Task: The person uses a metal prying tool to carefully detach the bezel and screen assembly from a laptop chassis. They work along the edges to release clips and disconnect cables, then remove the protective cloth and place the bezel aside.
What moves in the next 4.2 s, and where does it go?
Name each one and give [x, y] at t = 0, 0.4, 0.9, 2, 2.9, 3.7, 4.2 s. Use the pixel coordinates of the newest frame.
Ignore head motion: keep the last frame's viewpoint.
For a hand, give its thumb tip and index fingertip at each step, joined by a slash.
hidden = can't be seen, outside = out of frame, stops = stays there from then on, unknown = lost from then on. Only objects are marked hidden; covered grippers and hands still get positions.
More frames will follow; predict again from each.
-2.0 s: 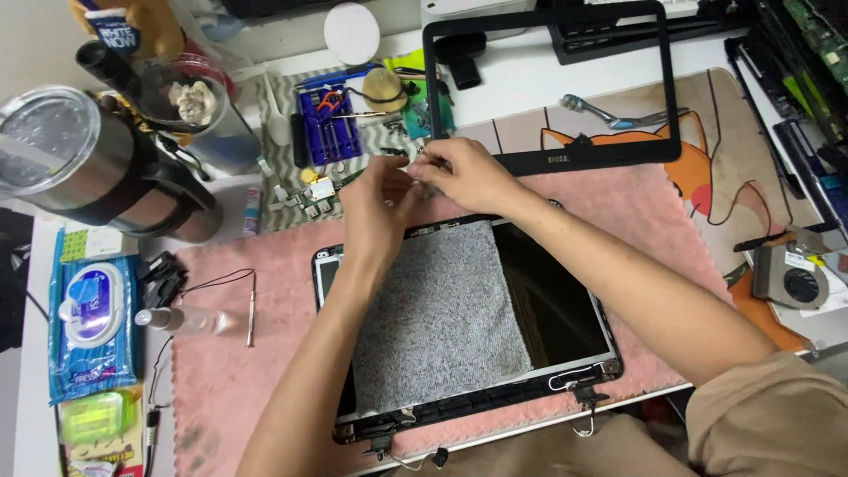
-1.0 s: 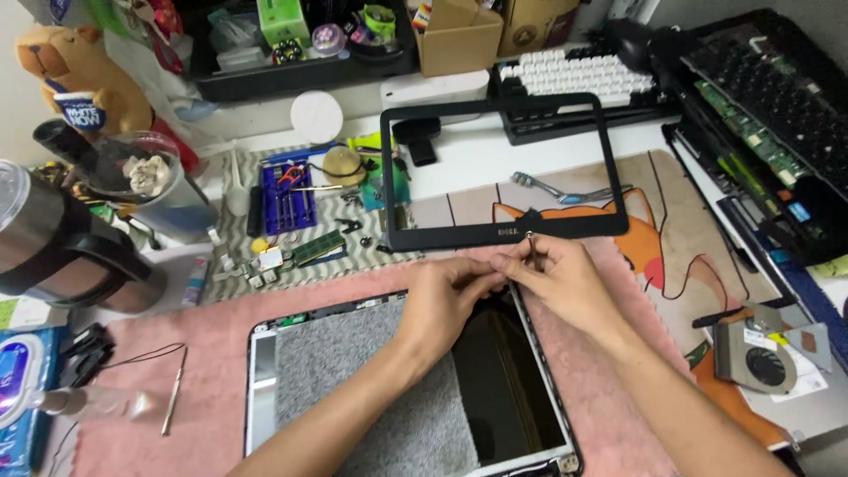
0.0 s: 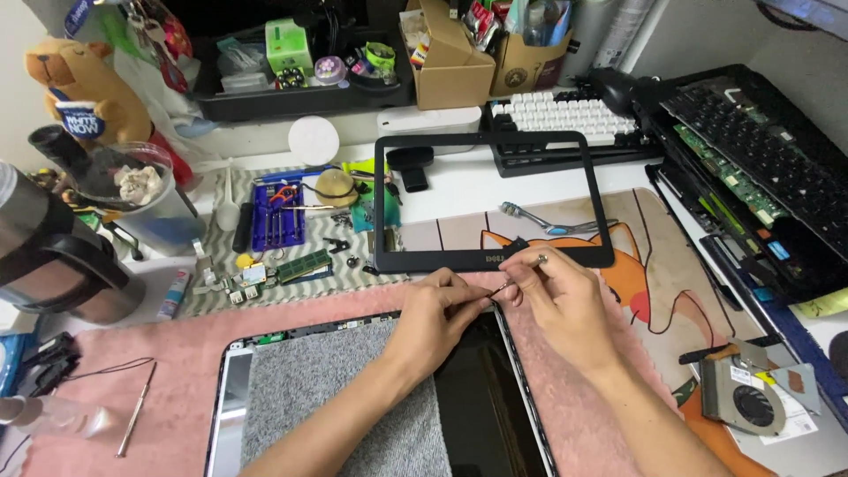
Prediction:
small silver precision screwdriver: [521, 274] [514, 280] [508, 287] [507, 281] [498, 293] [500, 277] [495, 272]
left hand: [484, 303]/[491, 293] [482, 308]/[484, 300] [481, 315]/[477, 311] [476, 316]/[470, 314] [486, 323]/[472, 306] [467, 319]/[478, 307] [442, 312]/[455, 300]
right hand: [514, 262]/[500, 271] [504, 269]/[492, 264] [485, 284]/[479, 263] [499, 286]/[494, 250] [483, 291]/[477, 254] [489, 273]/[483, 252] [482, 283]/[491, 274]

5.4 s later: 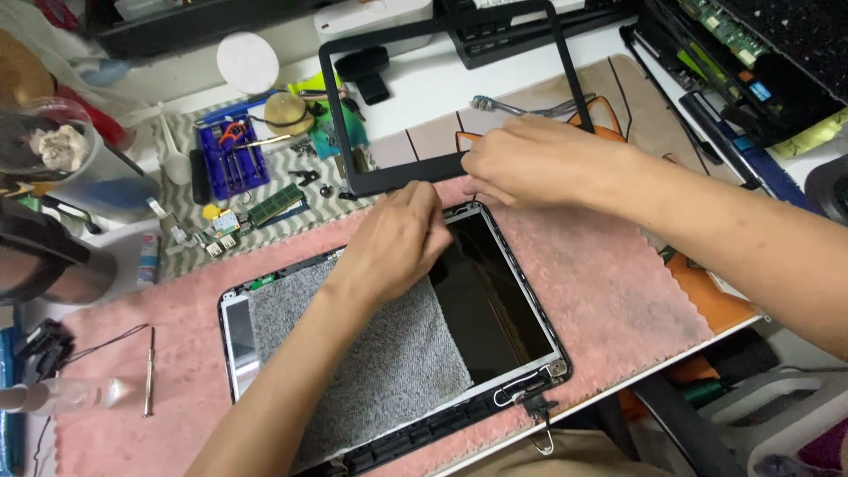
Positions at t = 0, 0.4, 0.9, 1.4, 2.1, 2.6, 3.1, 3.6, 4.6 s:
small silver precision screwdriver: [474, 195] [475, 197] hidden hidden [566, 356] [572, 367] hidden hidden hidden
left hand: [443, 222]/[434, 224] [439, 257]/[438, 250] [451, 285]/[454, 265] [484, 306]/[488, 300] [547, 380]/[551, 339] [552, 380]/[575, 351] [544, 382]/[563, 356] [529, 389]/[557, 368] [316, 201]/[312, 184]
right hand: [468, 188]/[494, 188] [467, 192]/[513, 178] [468, 195]/[514, 176] [485, 182]/[511, 186] [583, 355]/[569, 337] [588, 373]/[608, 352] [595, 368]/[602, 374] [559, 385]/[602, 353] [599, 338]/[587, 342]

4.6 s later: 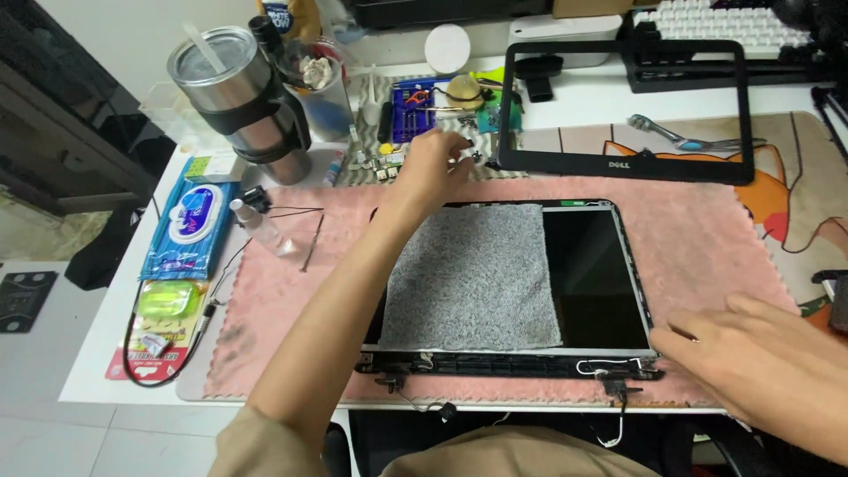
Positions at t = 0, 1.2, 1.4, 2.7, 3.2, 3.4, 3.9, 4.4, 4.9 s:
left hand: [468, 161]/[469, 147] [483, 176]/[487, 168] [482, 175]/[488, 171] [561, 309]/[579, 308] [556, 319]/[571, 343] [561, 314]/[562, 363] [611, 340]/[637, 370] [699, 457]/[682, 456] [692, 434]/[685, 442]
right hand: [700, 370]/[685, 368] [663, 379]/[692, 382] [713, 378]/[694, 388] [653, 370]/[710, 370] [659, 372]/[711, 375] [665, 374]/[716, 381] [721, 369]/[721, 343] [708, 452]/[676, 428] [696, 443]/[691, 424]

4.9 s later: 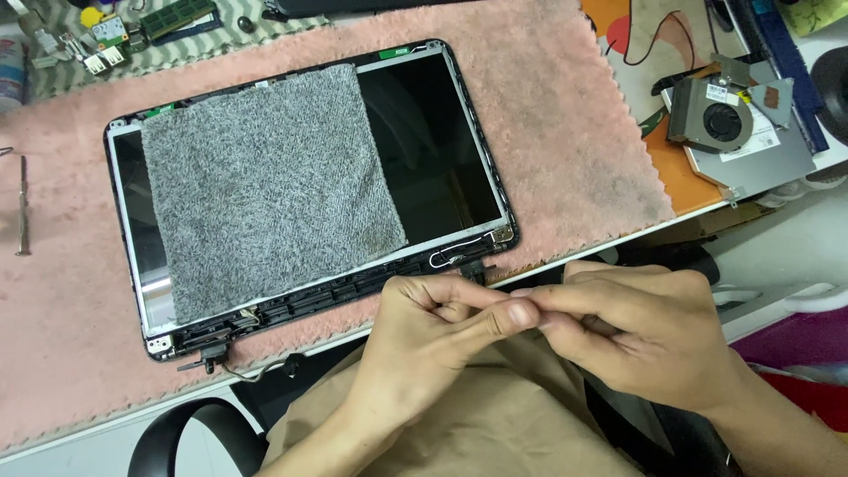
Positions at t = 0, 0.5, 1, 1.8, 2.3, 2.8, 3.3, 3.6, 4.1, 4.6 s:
left hand: [528, 308]/[525, 314] [497, 277]/[494, 270] [455, 146]/[428, 158] [469, 206]/[459, 236] [455, 260]/[458, 281] [445, 268]/[448, 279] [472, 256]/[453, 276] [481, 249]/[461, 264] [474, 255]/[456, 270] [501, 262]/[483, 246]
right hand: [534, 313]/[527, 296] [543, 246]/[541, 233] [530, 242]/[522, 216] [530, 234]/[516, 223] [520, 234]/[512, 225] [524, 238]/[514, 224] [532, 244]/[512, 217] [518, 238]/[511, 215] [528, 240]/[522, 218] [520, 242]/[511, 215]

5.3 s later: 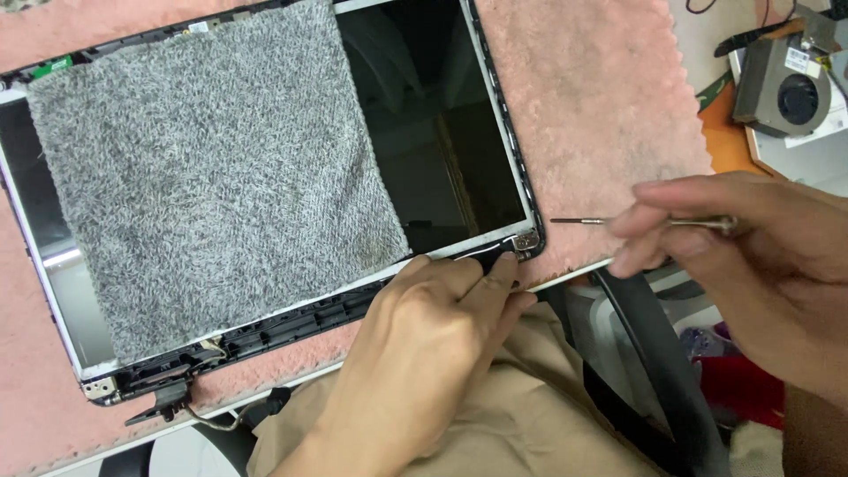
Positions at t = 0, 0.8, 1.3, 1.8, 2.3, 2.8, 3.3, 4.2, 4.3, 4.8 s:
small silver precision screwdriver: [645, 221] [621, 218] [622, 224] hidden hidden hidden hidden hidden hidden hidden
left hand: [523, 295]/[506, 265] [522, 314]/[511, 264] [527, 317]/[516, 266] [341, 283]/[378, 224] [256, 267]/[294, 212] [263, 307]/[257, 384] [281, 293]/[290, 394] [264, 322]/[281, 372] [267, 331]/[296, 357] [298, 335]/[343, 379]
right hand: [679, 230]/[639, 185] [623, 209]/[612, 214] [632, 207]/[610, 219] [580, 215]/[593, 203] [647, 233]/[619, 247] [617, 271]/[597, 253] [634, 223]/[610, 242] [611, 233]/[617, 261] [602, 226]/[625, 256] [561, 246]/[623, 260]

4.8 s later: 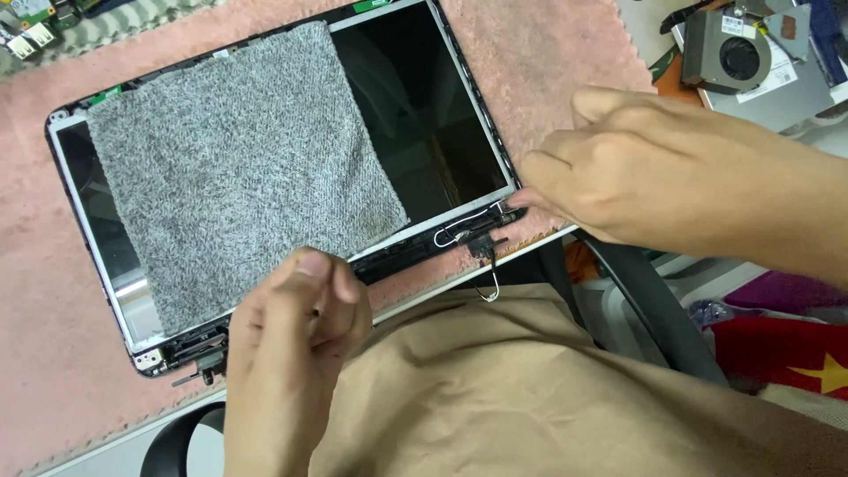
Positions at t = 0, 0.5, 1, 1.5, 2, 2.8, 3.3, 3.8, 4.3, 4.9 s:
small silver precision screwdriver: hidden hidden [532, 189] [525, 194] [454, 262] [89, 451] [106, 398] [117, 367] hidden hidden
left hand: [316, 266]/[356, 304] [414, 283]/[429, 300] [386, 271]/[417, 315] [421, 289]/[436, 293] [358, 324]/[355, 317] [173, 404]/[180, 393] [112, 425]/[137, 367] [100, 420]/[119, 388] [116, 386]/[124, 411] [129, 376]/[141, 404]
right hand: [538, 193]/[591, 196] [593, 174]/[592, 197] [574, 176]/[598, 195] [547, 199]/[578, 194] [447, 269]/[439, 252] [117, 472]/[100, 425] [70, 353]/[121, 366] [128, 332]/[174, 332] [116, 325]/[162, 336] [130, 334]/[171, 318]

